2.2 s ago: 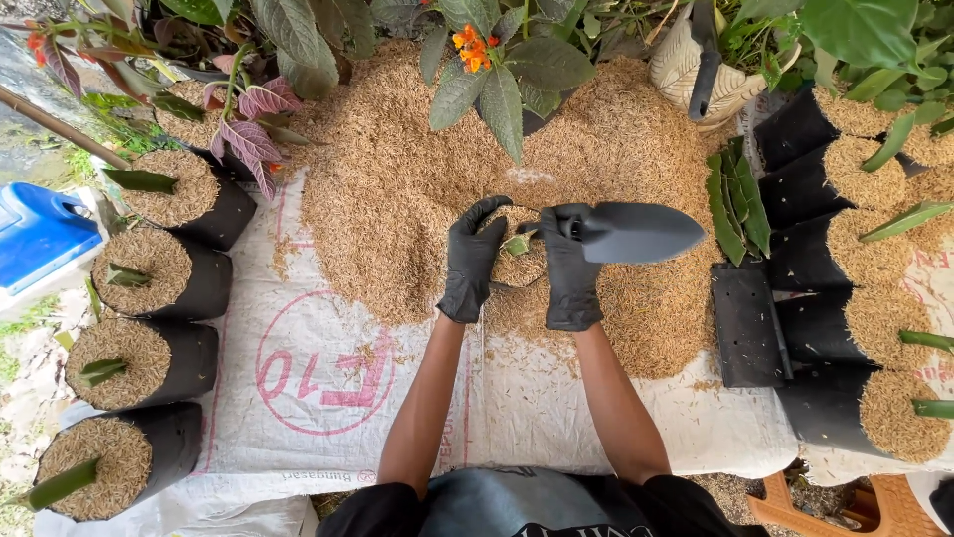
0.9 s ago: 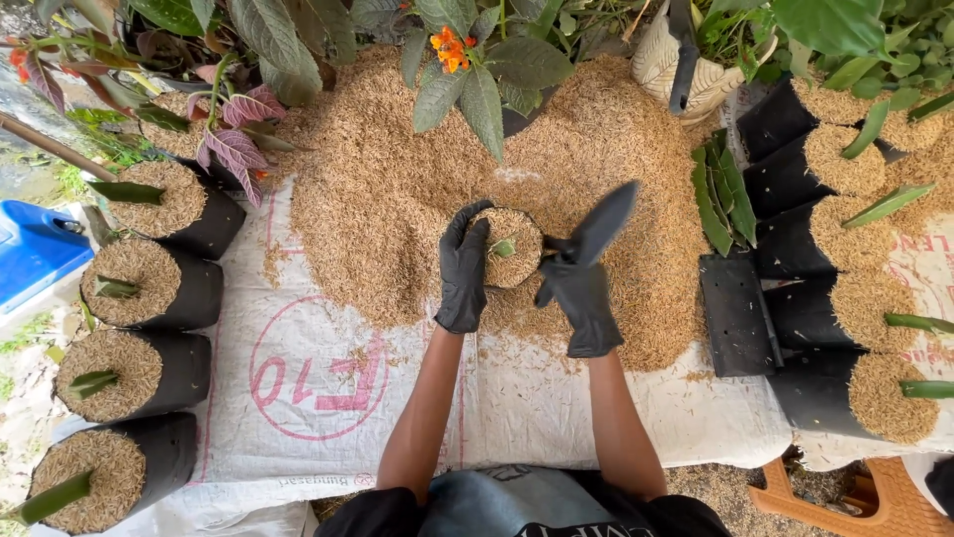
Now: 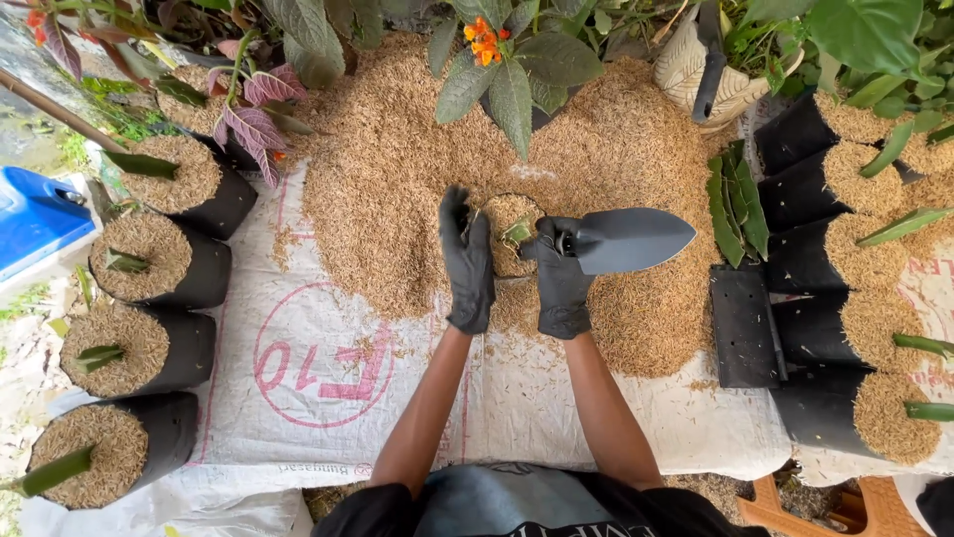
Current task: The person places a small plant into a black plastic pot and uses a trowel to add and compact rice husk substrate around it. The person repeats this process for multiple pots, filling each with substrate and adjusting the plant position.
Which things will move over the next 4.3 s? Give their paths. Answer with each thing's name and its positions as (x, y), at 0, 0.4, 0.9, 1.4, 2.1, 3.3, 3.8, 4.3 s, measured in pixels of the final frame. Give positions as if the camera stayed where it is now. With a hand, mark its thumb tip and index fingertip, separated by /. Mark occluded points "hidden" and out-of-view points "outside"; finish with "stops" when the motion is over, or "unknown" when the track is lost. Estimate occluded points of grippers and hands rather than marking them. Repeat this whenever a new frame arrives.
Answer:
dark grey hand trowel: (619, 242) (624, 248) (602, 213) (625, 122) (596, 97) (629, 192) (546, 204) (593, 202)
left hand: (483, 209)/(455, 178) (495, 240)/(484, 211) (520, 290)/(455, 219) (519, 284)/(466, 219) (513, 280)/(467, 214) (516, 284)/(469, 225) (520, 288)/(473, 212) (515, 283)/(474, 210)
right hand: (538, 221)/(544, 216) (558, 233)/(552, 236) (593, 241)/(617, 246) (631, 139)/(655, 113) (591, 121)/(603, 106) (618, 232)/(627, 225) (555, 229)/(544, 245) (645, 205)/(647, 208)

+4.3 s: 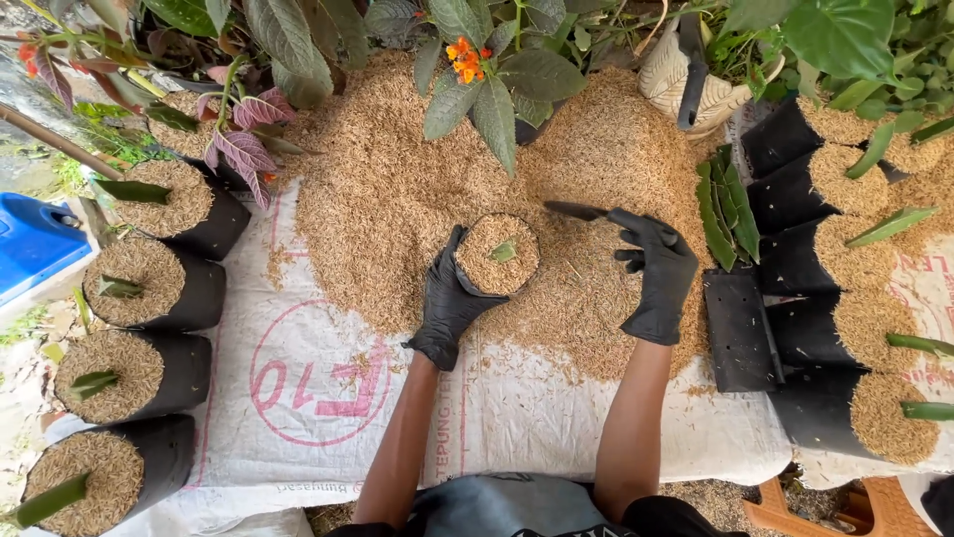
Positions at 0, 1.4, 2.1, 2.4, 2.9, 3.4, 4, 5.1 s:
dark grey hand trowel: (584, 212) (594, 197) (510, 188) (523, 187) (555, 218) (608, 264) (590, 264) (596, 270)
left hand: (510, 294)/(466, 224) (507, 293)/(460, 227) (510, 293)/(453, 230) (516, 286)/(453, 229) (515, 294)/(487, 263) (490, 291)/(475, 281) (487, 304)/(489, 274) (493, 289)/(495, 283)
right hand: (635, 214)/(637, 216) (635, 190)/(642, 187) (550, 180)/(544, 177) (583, 188)/(574, 181) (623, 220)/(615, 207) (682, 257)/(665, 250) (666, 263)/(662, 253) (666, 268)/(658, 257)

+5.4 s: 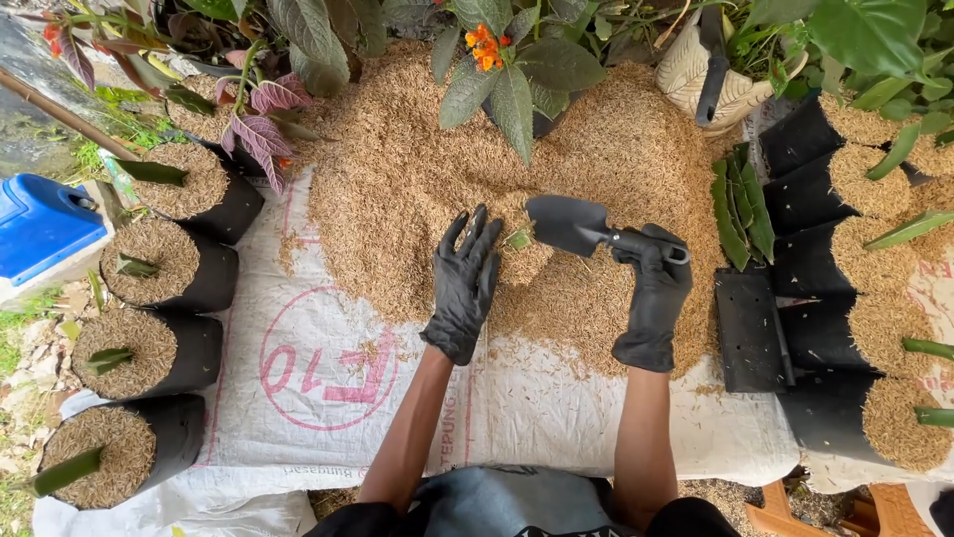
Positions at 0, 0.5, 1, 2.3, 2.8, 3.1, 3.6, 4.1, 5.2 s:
dark grey hand trowel: (589, 230) (599, 252) (596, 208) (619, 218) (639, 218) (627, 218) (635, 239) (644, 260) (612, 190)
left hand: (496, 249)/(503, 216) (499, 248)/(502, 216) (498, 240)/(511, 212) (510, 247)/(507, 222) (514, 242)/(504, 220) (511, 239)/(500, 218) (514, 237)/(501, 217) (509, 242)/(501, 219) (498, 226)/(486, 214)
right hand: (652, 242)/(650, 229) (671, 258)/(669, 245) (639, 250)/(628, 245) (577, 197)/(566, 201) (583, 194)/(581, 201) (582, 202)/(585, 217) (575, 233)/(579, 226) (574, 241)/(578, 240) (529, 194)/(533, 192)

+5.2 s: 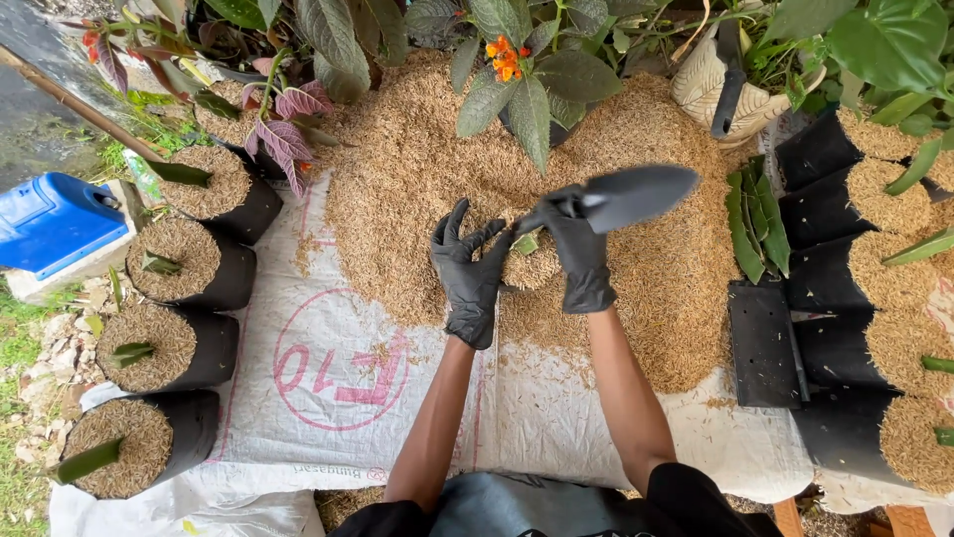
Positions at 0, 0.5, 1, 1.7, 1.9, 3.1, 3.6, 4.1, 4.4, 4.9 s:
dark grey hand trowel: (623, 200) (637, 202) (652, 226) (649, 266) (651, 262) (641, 283) (647, 285) (624, 242) (643, 257) (640, 281)
left hand: (508, 233)/(498, 220) (502, 227)/(510, 218) (517, 229)/(512, 214) (536, 253)/(527, 226) (531, 250)/(519, 222) (510, 246)/(482, 204) (513, 256)/(502, 227) (492, 246)/(507, 220) (496, 232)/(483, 206) (504, 232)/(520, 211)
right hand: (540, 201)/(544, 200) (537, 203)/(547, 202) (590, 207)/(588, 218) (580, 231)/(582, 233) (588, 234)/(599, 231) (550, 255)/(547, 253) (549, 250)/(555, 251) (579, 222)/(574, 216) (572, 213)/(573, 221) (561, 253)/(559, 260)

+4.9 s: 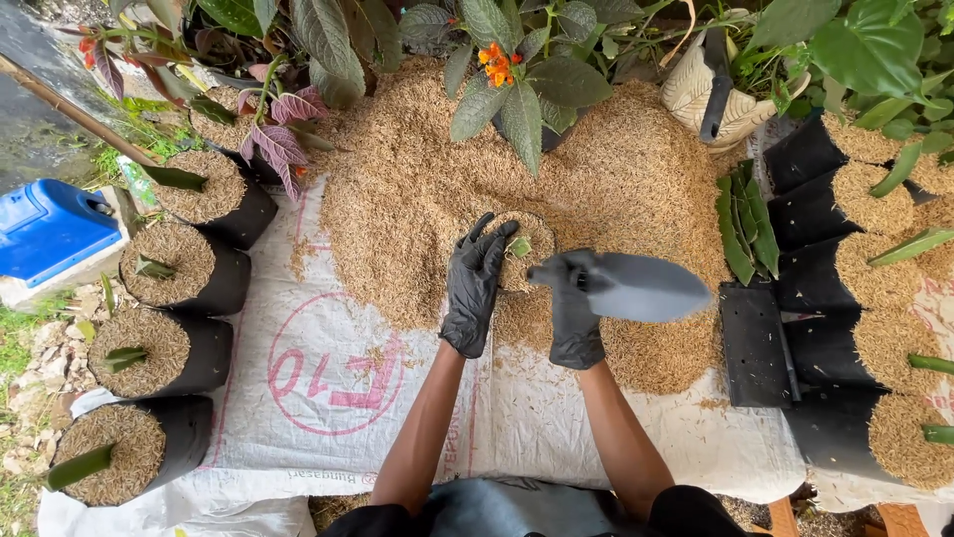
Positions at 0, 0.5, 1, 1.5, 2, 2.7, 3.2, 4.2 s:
dark grey hand trowel: (634, 285) (597, 304) (619, 297) (623, 281) (609, 256) (633, 265) (625, 279) (623, 294)
right hand: (556, 257)/(554, 265) (517, 272)/(516, 284) (542, 254)/(549, 250) (560, 237)/(550, 235) (557, 224)/(549, 218) (554, 222)/(546, 222) (560, 254)/(557, 267) (562, 268)/(540, 268)

